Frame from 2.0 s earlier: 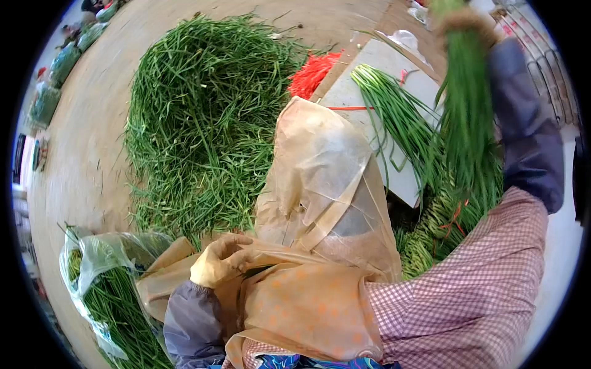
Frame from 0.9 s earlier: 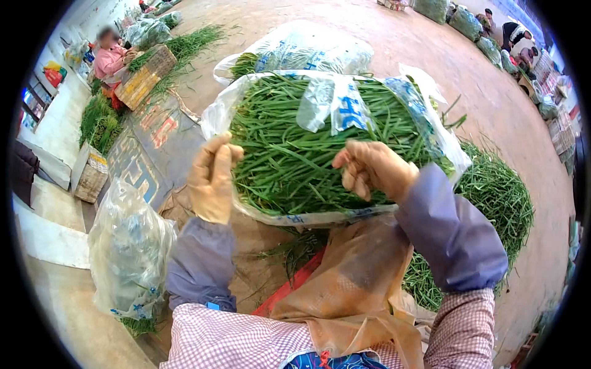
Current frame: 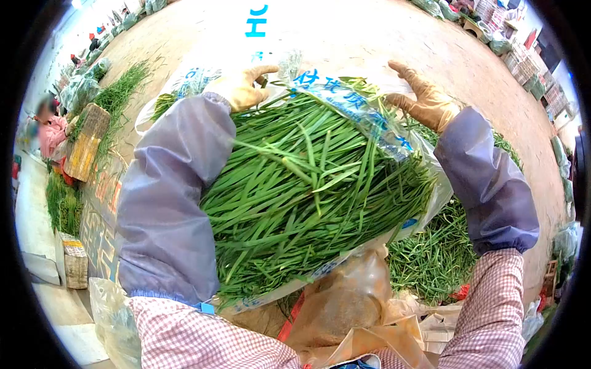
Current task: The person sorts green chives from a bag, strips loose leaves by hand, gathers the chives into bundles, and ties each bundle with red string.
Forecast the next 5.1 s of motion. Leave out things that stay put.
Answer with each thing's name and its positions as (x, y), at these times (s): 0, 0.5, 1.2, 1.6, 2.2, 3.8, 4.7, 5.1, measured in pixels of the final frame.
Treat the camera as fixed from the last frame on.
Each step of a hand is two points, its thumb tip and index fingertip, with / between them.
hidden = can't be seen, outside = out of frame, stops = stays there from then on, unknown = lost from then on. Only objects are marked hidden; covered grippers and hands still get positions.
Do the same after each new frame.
white plastic bag of chives: (309, 189) (312, 182) (316, 188) (307, 193) (289, 185) (269, 164) stops
handful of long chives: hidden hidden hidden hidden hidden (356, 135) (307, 156) (331, 189)
left hand: (270, 91)/(275, 68) (310, 82)/(317, 68) (333, 95)/(314, 62) (330, 96)/(328, 86) (398, 111)/(341, 74) (360, 143)/(358, 78) (318, 173)/(310, 132) (293, 182)/(298, 132)
right hand: (386, 99)/(387, 72) (391, 146)/(400, 89) (407, 51)/(406, 48) (384, 138)/(382, 138) (432, 165)/(426, 168) (454, 170)/(446, 147) (441, 201)/(460, 133) (326, 287)/(380, 107)

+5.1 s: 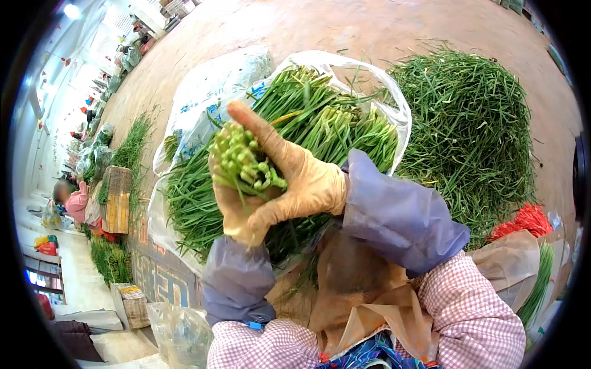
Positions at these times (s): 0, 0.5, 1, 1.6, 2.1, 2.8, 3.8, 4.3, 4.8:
handful of long chives: (245, 166) (238, 174) (351, 264) (429, 309) (440, 297) (406, 240) (381, 137) (448, 100) (478, 70)
clump of loose chive leaves: hidden hidden hidden hidden hidden (442, 215) (416, 195) (469, 139) (496, 98)
left hand: (222, 170)/(230, 137) (300, 235)/(264, 215) (317, 172)/(286, 140) (485, 362)/(554, 216) (459, 312)/(457, 281) (433, 233)/(428, 233) (383, 154)/(374, 148) (456, 130)/(450, 124) (502, 50)/(496, 49)
right hand: (256, 234)/(239, 105) (218, 179)/(202, 145) (497, 209)/(487, 127) (549, 247)/(548, 198) (479, 224)/(460, 230) (408, 212)/(400, 213) (452, 195)/(462, 203) (467, 132)/(462, 130) (526, 79)/(522, 76)

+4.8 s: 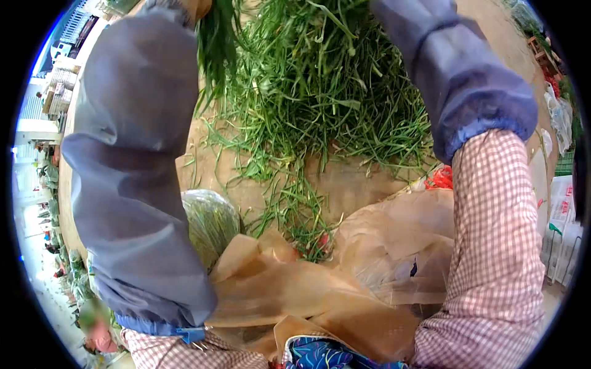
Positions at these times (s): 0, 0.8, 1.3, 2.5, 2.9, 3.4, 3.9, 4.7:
handful of long chives: (217, 37) (176, 323) (229, 358) (233, 354) (234, 349) (243, 349) (248, 359) (257, 354)
left hand: outside (218, 364)/(214, 357) outside outside/(233, 365) outside/(212, 360) outside/(213, 359) outside/(218, 363) outside/(225, 361)
right hand: outside (283, 191)/(283, 169) (234, 356)/(197, 341) (223, 345)/(203, 324) (220, 338)/(213, 331) (333, 303)/(309, 300) outside (342, 282)/(349, 259)

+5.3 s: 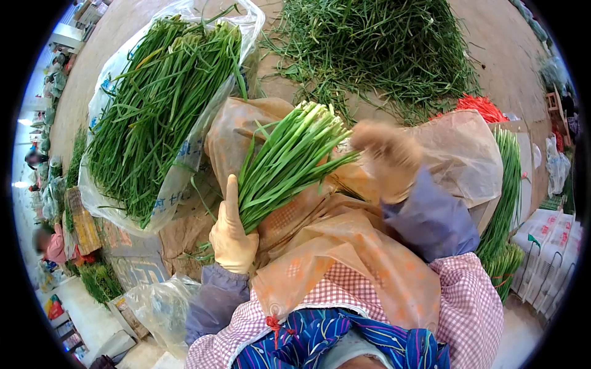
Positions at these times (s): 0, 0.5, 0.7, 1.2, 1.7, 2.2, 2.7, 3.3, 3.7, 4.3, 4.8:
handful of long chives: (282, 166) (285, 169) (286, 171) (286, 171) (286, 169) (288, 174) (284, 193) (288, 177) (279, 162) (268, 159) (258, 158)
left hand: (247, 224)/(229, 176) (247, 228)/(237, 181) (247, 227)/(239, 181) (248, 227)/(238, 179) (248, 227)/(239, 179) (249, 229)/(240, 182) (246, 229)/(252, 182) (247, 223)/(238, 177) (254, 217)/(237, 172) (253, 221)/(238, 179) (255, 222)/(241, 186)
right hand: (360, 142)/(358, 124) (349, 111)/(348, 113) (371, 92)/(365, 97) (417, 74)/(420, 69) (327, 132)/(330, 124) (413, 84)/(405, 93) (295, 173)/(288, 144) (400, 102)/(407, 78) (361, 164)/(358, 175) (346, 156)/(341, 156) (360, 96)/(362, 80)

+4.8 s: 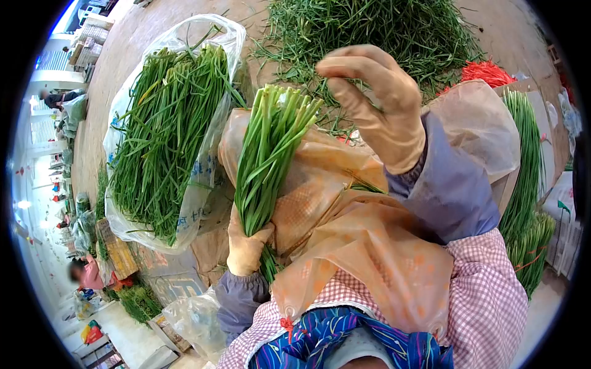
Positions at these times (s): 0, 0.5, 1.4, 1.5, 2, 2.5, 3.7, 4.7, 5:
handful of long chives: (264, 166) (262, 166) (263, 167) (264, 167) (251, 168) (259, 165) (270, 165) (295, 192) (297, 186)
left hand: (270, 227)/(252, 195) (270, 226)/(252, 192) (270, 228)/(254, 197) (268, 224)/(254, 197) (267, 225)/(260, 212) (269, 223)/(259, 205) (272, 221)/(246, 190) (247, 235)/(235, 194) (295, 163)/(276, 134)
right hand: (325, 89)/(324, 72) (285, 122)/(275, 101) (431, 21)/(419, 17) (417, 32)/(408, 34) (315, 124)/(305, 124) (335, 98)/(333, 89) (320, 129)/(309, 124) (324, 124)/(300, 125) (327, 115)/(296, 116)

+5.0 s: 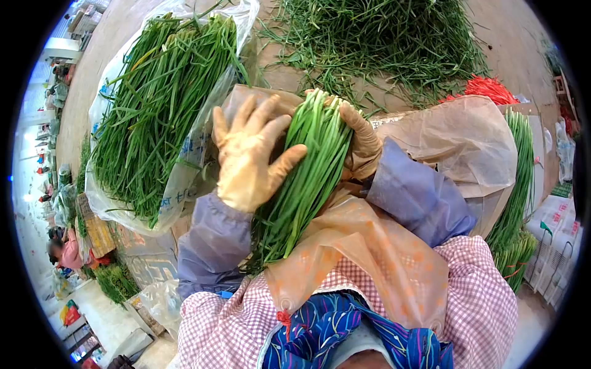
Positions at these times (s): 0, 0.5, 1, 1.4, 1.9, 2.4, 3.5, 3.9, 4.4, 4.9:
handful of long chives: (300, 175) (307, 173) (307, 185) (307, 184) (317, 173) (307, 183) (314, 181) (314, 183) (330, 178) (341, 176)
left hand: (302, 150)/(284, 117) (281, 140)/(278, 119) (308, 158)/(308, 147) (168, 115)/(175, 96) (314, 203)/(297, 200) (265, 241)/(259, 233) (292, 219)/(283, 211) (224, 197)/(224, 195) (268, 206)/(264, 201) (287, 196)/(282, 188)
right hand: (343, 104)/(307, 101) (334, 107)/(310, 107) (333, 107)/(318, 98) (358, 89)/(349, 87) (358, 91)/(349, 88) (358, 92)/(352, 94) (359, 95)/(355, 99) (375, 87)/(370, 86) (398, 83)/(391, 79) (415, 81)/(405, 72)

